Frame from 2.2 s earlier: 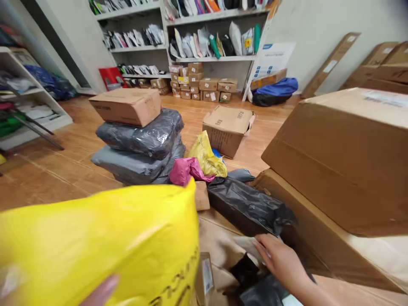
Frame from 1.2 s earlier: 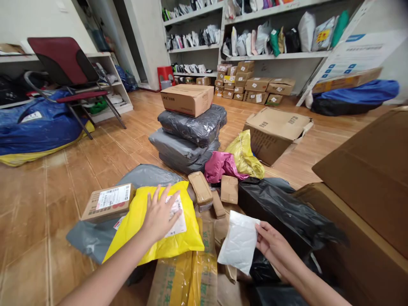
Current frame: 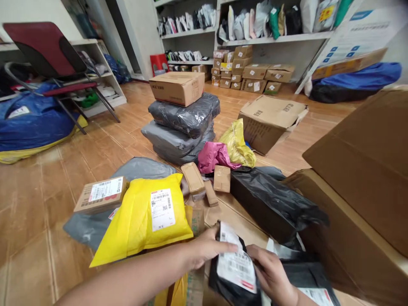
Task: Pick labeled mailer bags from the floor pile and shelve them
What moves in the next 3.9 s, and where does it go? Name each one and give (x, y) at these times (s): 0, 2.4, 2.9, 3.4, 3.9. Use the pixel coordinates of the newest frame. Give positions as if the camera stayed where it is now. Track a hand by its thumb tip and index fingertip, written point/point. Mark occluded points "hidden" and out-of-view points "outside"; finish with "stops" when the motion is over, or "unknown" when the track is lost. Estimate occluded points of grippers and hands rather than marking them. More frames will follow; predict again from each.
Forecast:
small black mailer with white label: (235, 265) (172, 274) (171, 279) (177, 284) (172, 280)
white plastic mailer with barcode label: hidden hidden (257, 241) (248, 258) (217, 279)
left hand: (240, 248)/(233, 236) (156, 279)/(162, 286) (154, 270)/(140, 272) (165, 276)/(159, 254) (160, 272)/(161, 251)
right hand: (249, 259)/(247, 263) (271, 248)/(272, 256) (281, 244)/(282, 249) (252, 223)/(252, 225) (215, 229)/(215, 257)

